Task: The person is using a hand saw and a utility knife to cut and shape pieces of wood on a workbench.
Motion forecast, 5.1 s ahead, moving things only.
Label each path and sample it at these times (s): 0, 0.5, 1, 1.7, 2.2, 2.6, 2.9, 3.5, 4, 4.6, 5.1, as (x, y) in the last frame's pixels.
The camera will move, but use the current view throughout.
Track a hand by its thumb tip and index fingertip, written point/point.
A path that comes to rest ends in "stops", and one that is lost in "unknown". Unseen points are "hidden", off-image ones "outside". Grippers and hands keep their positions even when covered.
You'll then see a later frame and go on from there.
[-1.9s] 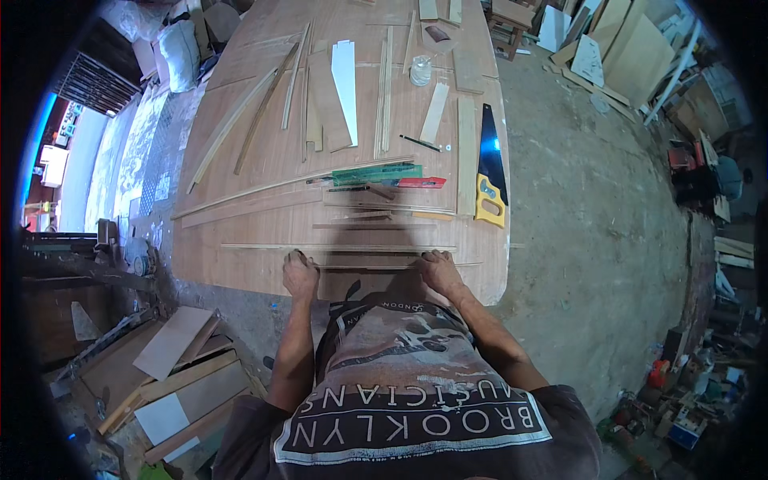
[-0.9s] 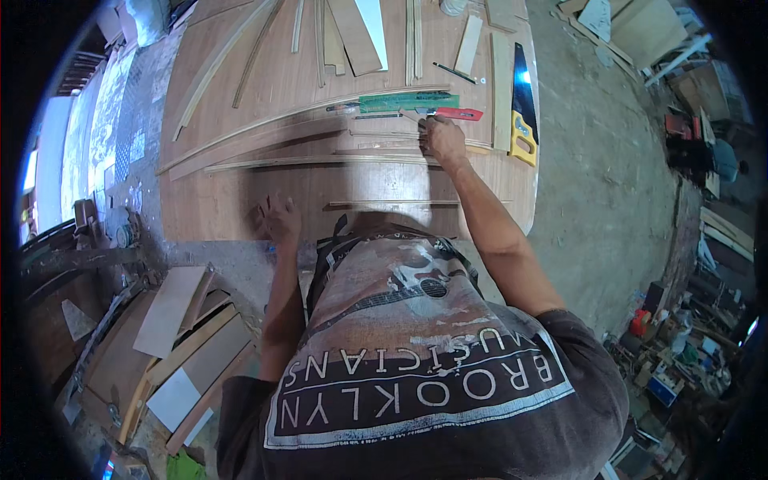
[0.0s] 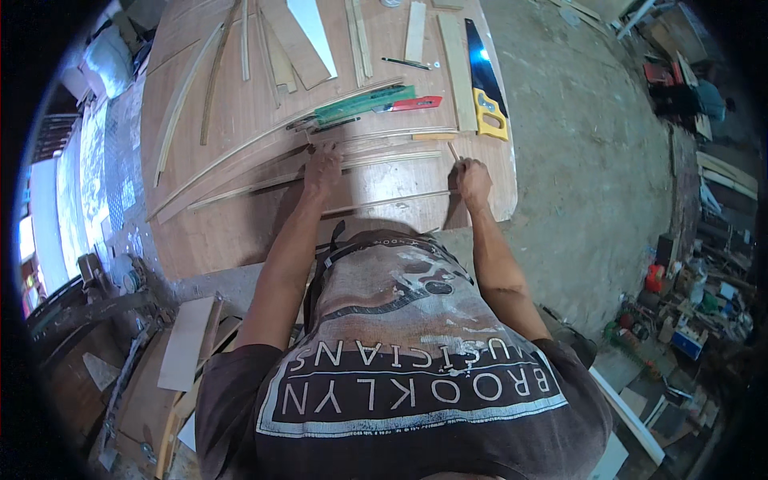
small pale wood piece: (455, 152) (460, 156) hidden hidden (469, 167) (469, 167) (469, 167) (469, 167) (469, 167) (462, 158) (461, 150)
short tapered wood strip: hidden (377, 130) (406, 154) (409, 161) (407, 153) (412, 153) (402, 154) (398, 153) (396, 150) (363, 186) (353, 202)
medium-length wood strip: (386, 154) (386, 154) (386, 154) (386, 154) (386, 154) (386, 154) (386, 154) (386, 154) (386, 154) (386, 154) (357, 156)
left hand: (336, 157)/(338, 148) (359, 161)/(361, 157) (387, 176)/(390, 180) (387, 144)/(381, 133) (398, 140)/(405, 138) (406, 135)/(412, 140) (391, 134)/(401, 141) (385, 129)/(386, 128) (388, 140)/(388, 137) (352, 181)/(350, 183) (338, 198)/(339, 200)
right hand: (462, 165)/(464, 165) (456, 156)/(456, 148) (422, 141)/(420, 136) (432, 182)/(436, 179) (424, 185)/(429, 179) (425, 185)/(434, 193) (418, 182)/(427, 190) (415, 181)/(417, 179) (425, 179)/(428, 178) (457, 166)/(463, 162) (421, 153)/(416, 145)

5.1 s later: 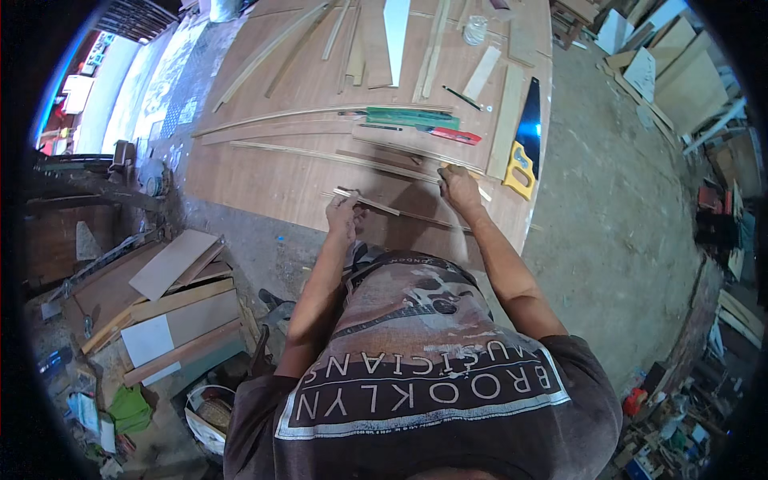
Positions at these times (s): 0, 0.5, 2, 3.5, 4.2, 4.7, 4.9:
long thin wood strip: (406, 215) (406, 215) (406, 215) (406, 215) (406, 215) (445, 221) (447, 226)
short tapered wood strip: (367, 202) (362, 195) (375, 184) stops
medium-length wood strip: (389, 164) (386, 165) (407, 185) (496, 145) stops
left hand: (355, 191)/(355, 194) (351, 184)/(352, 186) (365, 135)/(384, 152) (347, 200)/(347, 180) (395, 216)/(401, 209) (422, 220)/(427, 215) (426, 227)/(431, 220)
right hand: (445, 183)/(444, 174) (438, 183)/(440, 174) (445, 233)/(441, 227) (514, 193)/(516, 178) (497, 251)/(503, 241) (498, 244)/(500, 237) (497, 235)/(496, 234)

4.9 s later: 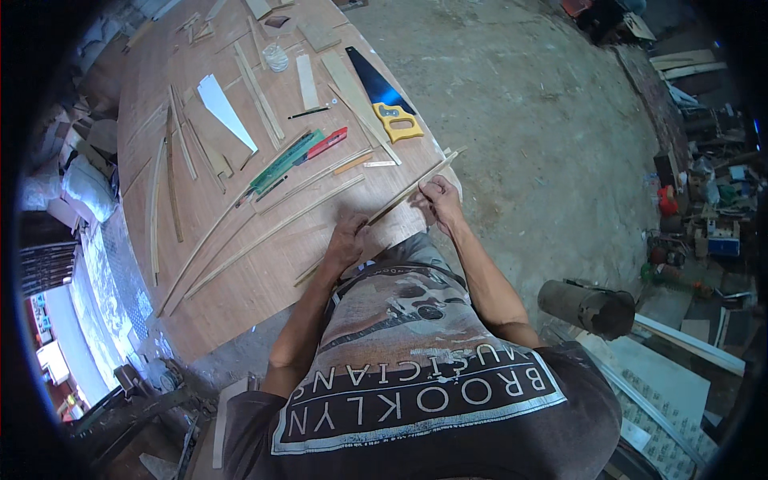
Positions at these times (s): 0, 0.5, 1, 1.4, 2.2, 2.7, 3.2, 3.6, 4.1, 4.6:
small pale wood piece: (379, 163) (379, 163) (379, 163) (377, 166) (356, 162) (343, 164) stops
medium-length wood strip: (366, 124) (366, 124) (366, 124) (366, 124) (366, 124) (366, 124) (366, 124) (350, 116) (335, 61) (329, 76)
left hand: (365, 229)/(364, 220) (377, 221)/(377, 211) (384, 225)/(383, 223) (360, 233)/(358, 225) (342, 254)/(340, 246) (360, 232)/(359, 222) (361, 253)/(346, 240) (365, 267)/(350, 256) (351, 253)/(345, 249) (348, 257)/(345, 256)
right hand: (421, 184)/(421, 183) (422, 175)/(418, 174) (421, 182)/(421, 183) (401, 173)/(400, 176) (370, 165)/(366, 157) (425, 182)/(422, 177) (378, 160)/(381, 144) (374, 153)/(378, 147) (352, 99)/(361, 94) (345, 116)/(350, 105)

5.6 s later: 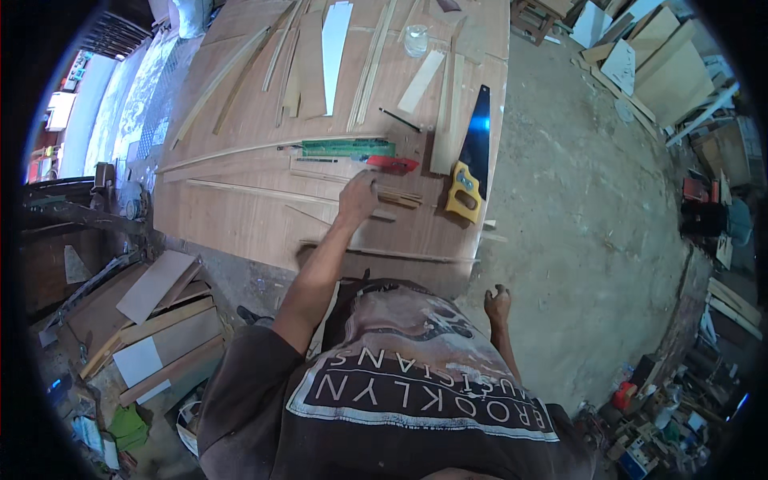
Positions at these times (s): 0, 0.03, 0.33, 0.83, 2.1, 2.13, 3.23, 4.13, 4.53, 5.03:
long thin wood strip: (394, 254) (394, 254) (394, 254) (404, 248) (437, 237) (437, 236) (447, 253) (403, 242) (283, 218) (293, 243)
left hand: (373, 185)/(374, 180) (374, 184)/(374, 179) (378, 227)/(373, 220) (379, 252)/(377, 247) (377, 230)/(364, 219) (379, 229)/(366, 219) (379, 197)/(398, 205) (362, 217)/(378, 217) (248, 200)/(263, 203) (330, 244)/(334, 240)
right hand: (490, 286)/(500, 279) (489, 291)/(498, 285) (482, 276)/(490, 263) (480, 251)/(483, 243) (509, 254)/(510, 249) (510, 254)/(511, 249) (482, 279)/(488, 282) (439, 283)/(445, 284) (376, 270)/(377, 256) (395, 258)/(401, 248)

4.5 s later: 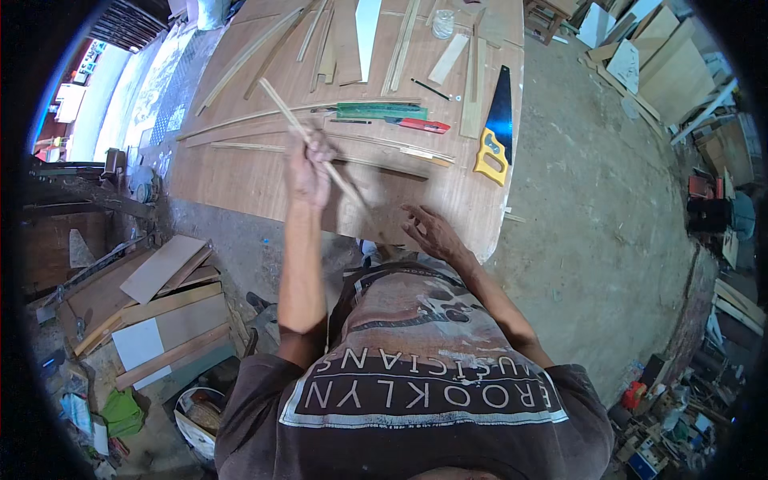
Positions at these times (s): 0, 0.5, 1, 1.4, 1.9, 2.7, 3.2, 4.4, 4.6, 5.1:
long thin wood strip: (322, 160) (318, 207) (328, 213) stops
small pale wood piece: (416, 152) (416, 152) (416, 152) (416, 152) (416, 152) (424, 163) (423, 207) (448, 191) (451, 196) (438, 210)
left hand: (292, 131)/(308, 134) (358, 205)/(362, 203) (346, 178)/(350, 170) (346, 161)/(347, 156) (377, 152)/(379, 150) (421, 168)/(421, 165) (426, 212)/(418, 209) (437, 178)/(438, 170) (442, 181)/(444, 169) (431, 192)/(432, 192)
right hand: (409, 224)/(409, 211) (423, 221)/(429, 213) (450, 240)/(454, 234) (450, 228)/(453, 220) (452, 214)/(454, 204) (452, 195)/(458, 184) (435, 208)/(435, 212) (448, 205)/(453, 204) (449, 206)/(456, 205) (439, 221)/(450, 223)

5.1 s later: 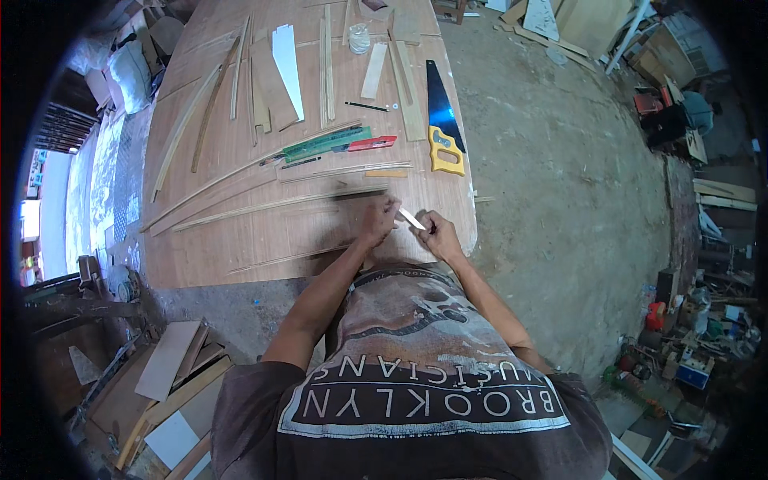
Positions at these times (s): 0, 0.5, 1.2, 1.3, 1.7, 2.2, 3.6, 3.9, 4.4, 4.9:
small pale wood piece: (412, 220) (419, 215) (411, 212) (405, 207) (400, 203) (401, 200) (352, 182) (352, 182) (356, 175) (343, 180)
short tapered wood strip: (317, 215) (317, 215) (317, 215) (317, 215) (317, 215) (317, 215) (347, 205) (367, 208) (407, 185) (407, 184)
left hand: (398, 204)/(400, 204) (343, 180)/(342, 172) (333, 173)/(332, 166) (333, 168)/(332, 162) (350, 159)/(349, 150) (302, 199)/(298, 194) (349, 220)/(355, 223) (365, 224)/(364, 224) (360, 191)/(352, 190) (347, 203)/(341, 206)
right hand: (415, 229)/(426, 227) (428, 229)/(435, 213) (422, 219)/(425, 209) (419, 212)/(421, 204) (418, 199)/(421, 193) (414, 209)/(415, 202) (354, 210)/(356, 208) (380, 209)/(381, 210) (424, 165)/(424, 168) (392, 93)/(391, 84)

